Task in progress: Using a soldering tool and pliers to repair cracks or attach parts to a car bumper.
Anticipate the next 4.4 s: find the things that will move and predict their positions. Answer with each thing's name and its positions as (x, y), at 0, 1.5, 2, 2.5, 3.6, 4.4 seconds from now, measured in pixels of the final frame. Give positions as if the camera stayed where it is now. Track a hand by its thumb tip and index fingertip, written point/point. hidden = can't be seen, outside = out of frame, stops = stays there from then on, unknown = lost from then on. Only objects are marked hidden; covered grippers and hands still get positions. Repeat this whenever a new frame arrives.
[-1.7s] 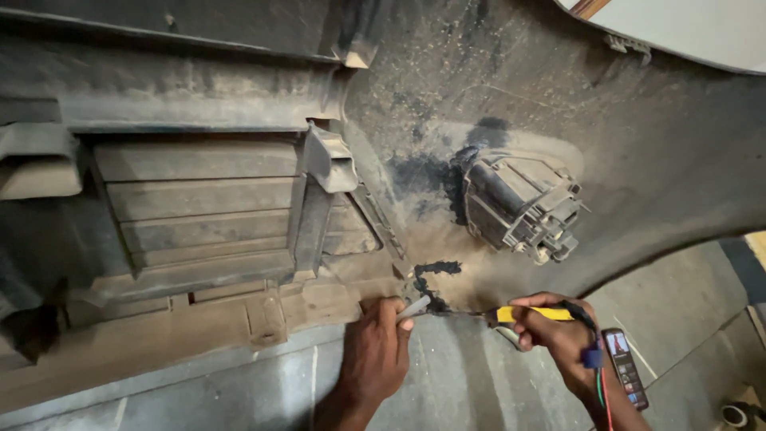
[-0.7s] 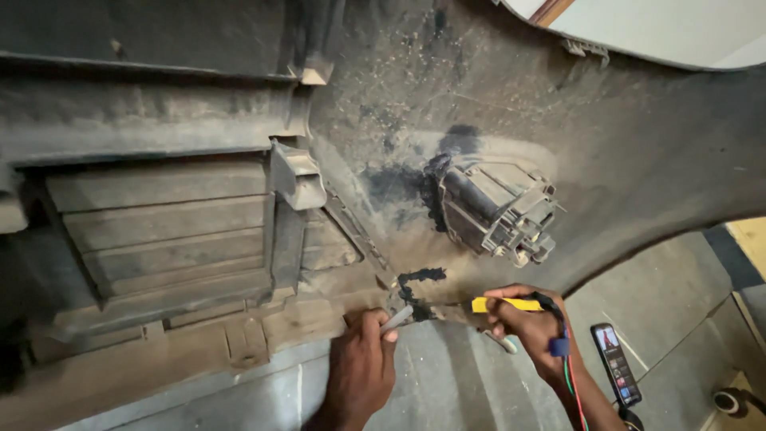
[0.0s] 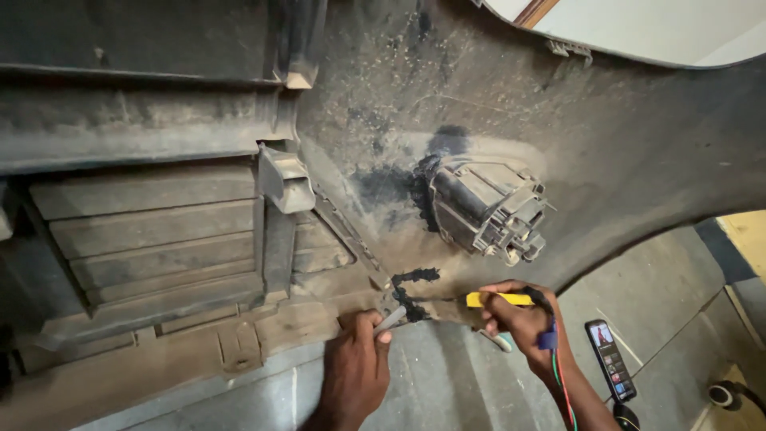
yellow-handled soldering iron: (481, 299) (487, 331) (473, 312) (485, 317) (525, 346) (499, 356)
grey plastic filler strip: (390, 320) (391, 320) (391, 318) (392, 317) (443, 300) (428, 310)
left hand: (386, 332)/(380, 321) (385, 332)/(378, 318) (386, 331)/(380, 318) (386, 330)/(380, 318) (427, 302)/(435, 293) (422, 303)/(417, 299)
right hand: (487, 297)/(481, 293) (493, 329)/(488, 330) (480, 315)/(474, 308) (491, 314)/(485, 313) (534, 345)/(527, 350) (500, 349)/(498, 360)

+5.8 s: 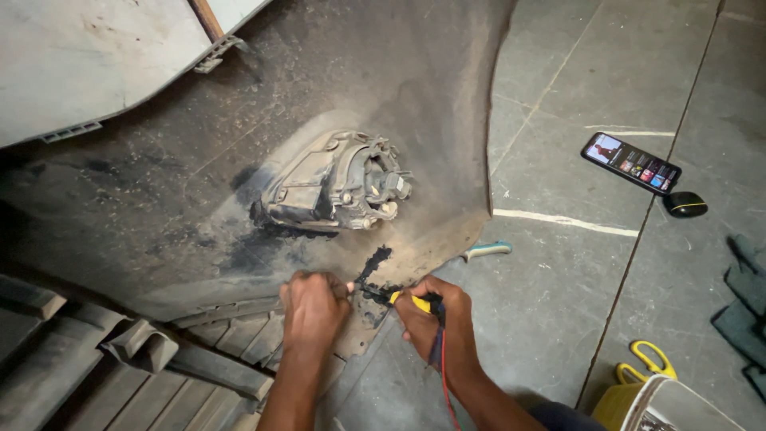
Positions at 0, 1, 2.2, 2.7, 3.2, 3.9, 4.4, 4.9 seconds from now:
right hand: (399, 295)/(404, 309) (396, 298)/(402, 312) (391, 299)/(398, 308) (390, 301)/(398, 309) (395, 300)/(401, 305) (400, 289)/(405, 291) (403, 285)/(404, 289) (407, 286)/(405, 285)

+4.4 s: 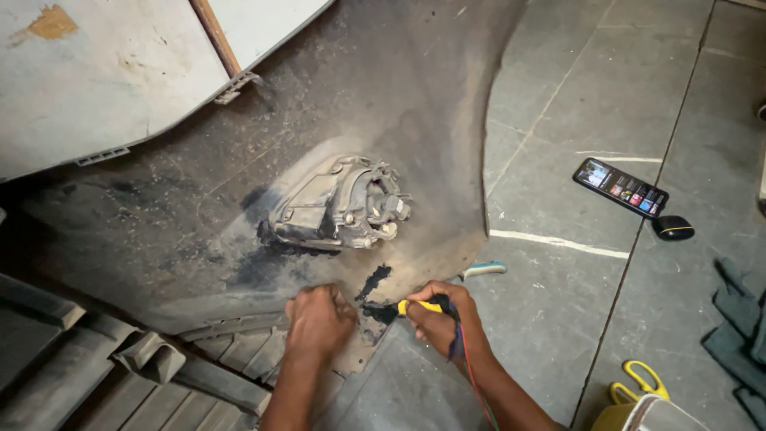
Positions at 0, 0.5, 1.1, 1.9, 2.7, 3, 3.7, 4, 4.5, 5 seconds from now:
yellow-handled soldering iron: (412, 308) (413, 307) (416, 305) (414, 289) (414, 284) (409, 289) (413, 293) (416, 291) (424, 282) (416, 292)
grey plastic filler strip: hidden hidden (345, 337) (335, 386) (333, 383) stops
left hand: (347, 308)/(342, 310) (347, 309)/(342, 310) (326, 348)/(329, 346) (316, 392)/(320, 392) (312, 391)/(316, 390) (310, 391)/(315, 388) (314, 386)/(317, 381) stops
right hand: (408, 305)/(408, 309) (411, 306)/(409, 305) (417, 306)/(413, 300) (418, 292)/(411, 287) (417, 284)/(412, 279) (413, 287)/(407, 286) (417, 287)/(415, 288) (421, 286)/(419, 286) (431, 277)/(429, 280) (422, 285)/(423, 291)

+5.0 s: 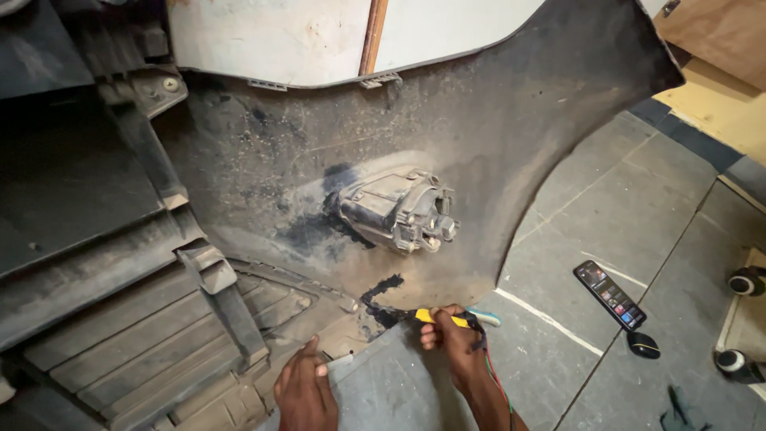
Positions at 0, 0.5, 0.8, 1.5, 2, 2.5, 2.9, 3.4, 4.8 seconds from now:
yellow-handled soldering iron: (429, 316) (439, 312) (433, 291) (372, 285) (367, 280) (377, 275) (359, 283) (380, 272) (377, 283)
grey plastic filler strip: (340, 362) (339, 362) (337, 358) (322, 367) stops
left hand: (320, 362)/(322, 364) (319, 362)/(320, 363) (319, 362)/(321, 356) (306, 371)/(296, 352) (308, 373)/(297, 353) (307, 373)/(295, 351) (305, 374)/(295, 353) (308, 374)/(295, 351) (307, 372)/(301, 357)
right hand: (436, 312)/(434, 318) (449, 309)/(443, 312) (439, 289)/(435, 293) (385, 296)/(360, 285) (376, 284)/(362, 275) (388, 280)/(372, 275) (365, 285)/(356, 278) (384, 276)/(378, 271) (379, 290)/(376, 277)

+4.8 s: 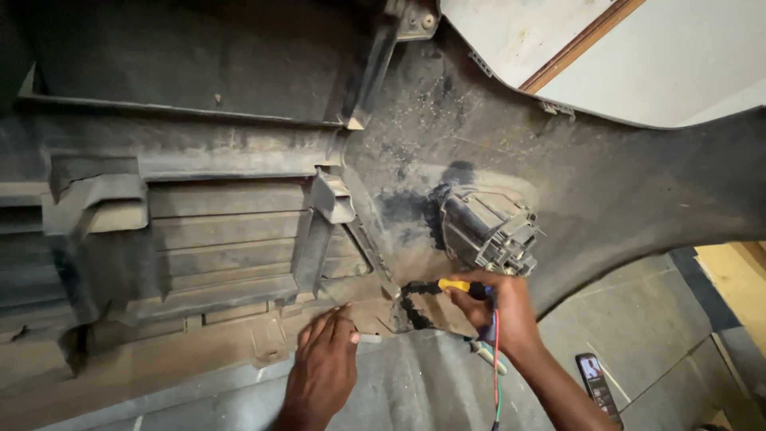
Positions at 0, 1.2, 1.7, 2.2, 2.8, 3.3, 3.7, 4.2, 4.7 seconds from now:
yellow-handled soldering iron: (451, 285) (436, 300) (451, 322) (463, 320) (470, 311) (464, 316) (465, 312) (469, 308) (477, 312)
right hand: (451, 293)/(452, 279) (442, 316)/(421, 297) (463, 342)/(448, 325) (472, 314)/(467, 323) (481, 298)/(475, 309) (475, 302)/(465, 318) (474, 298)/(468, 315) (478, 294)/(473, 309) (487, 299)/(481, 311)

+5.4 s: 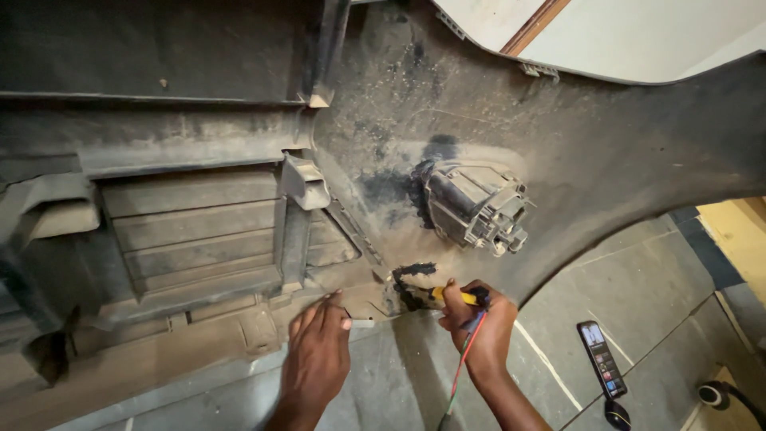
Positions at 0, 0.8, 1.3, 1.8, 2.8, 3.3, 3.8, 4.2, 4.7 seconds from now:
yellow-handled soldering iron: (445, 295) (469, 287) (471, 283) (485, 292) (469, 277) (472, 300) (462, 293) stops
right hand: (450, 281)/(448, 302) (476, 289)/(471, 283) (479, 286)/(472, 277) (497, 291)/(489, 287) (476, 265)/(474, 278) (487, 289)/(479, 298) (472, 286)/(467, 292) (476, 296)/(468, 295) (477, 290)/(468, 295)

